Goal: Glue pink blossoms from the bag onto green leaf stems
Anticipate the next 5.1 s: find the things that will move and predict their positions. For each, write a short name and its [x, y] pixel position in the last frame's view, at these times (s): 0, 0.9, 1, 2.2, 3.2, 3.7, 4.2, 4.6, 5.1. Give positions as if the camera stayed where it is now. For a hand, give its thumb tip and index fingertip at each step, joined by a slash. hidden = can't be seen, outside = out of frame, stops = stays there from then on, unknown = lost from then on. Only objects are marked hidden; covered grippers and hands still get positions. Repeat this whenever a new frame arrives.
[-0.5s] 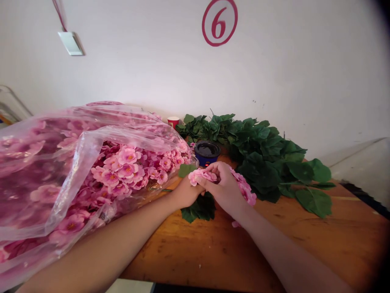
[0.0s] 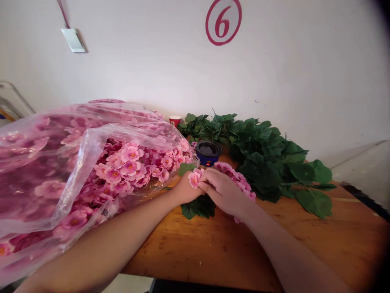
small pink blossom sprig: [196, 177] [198, 174] [199, 176] [197, 176] [199, 180] [214, 166] [225, 154] [218, 144] [217, 145]
left hand: [207, 186]/[205, 188] [209, 177]/[208, 181] [209, 178]/[205, 185] [207, 182]/[206, 185] [206, 186]/[200, 189] [214, 186]/[210, 183] [212, 192]/[211, 191] stops
right hand: [202, 184]/[203, 188] [201, 178]/[204, 172] [203, 175]/[204, 173] [201, 185]/[195, 187] [208, 179]/[195, 178] [220, 165]/[217, 166] [227, 152]/[227, 150] [219, 139]/[220, 143] [218, 142]/[218, 144]

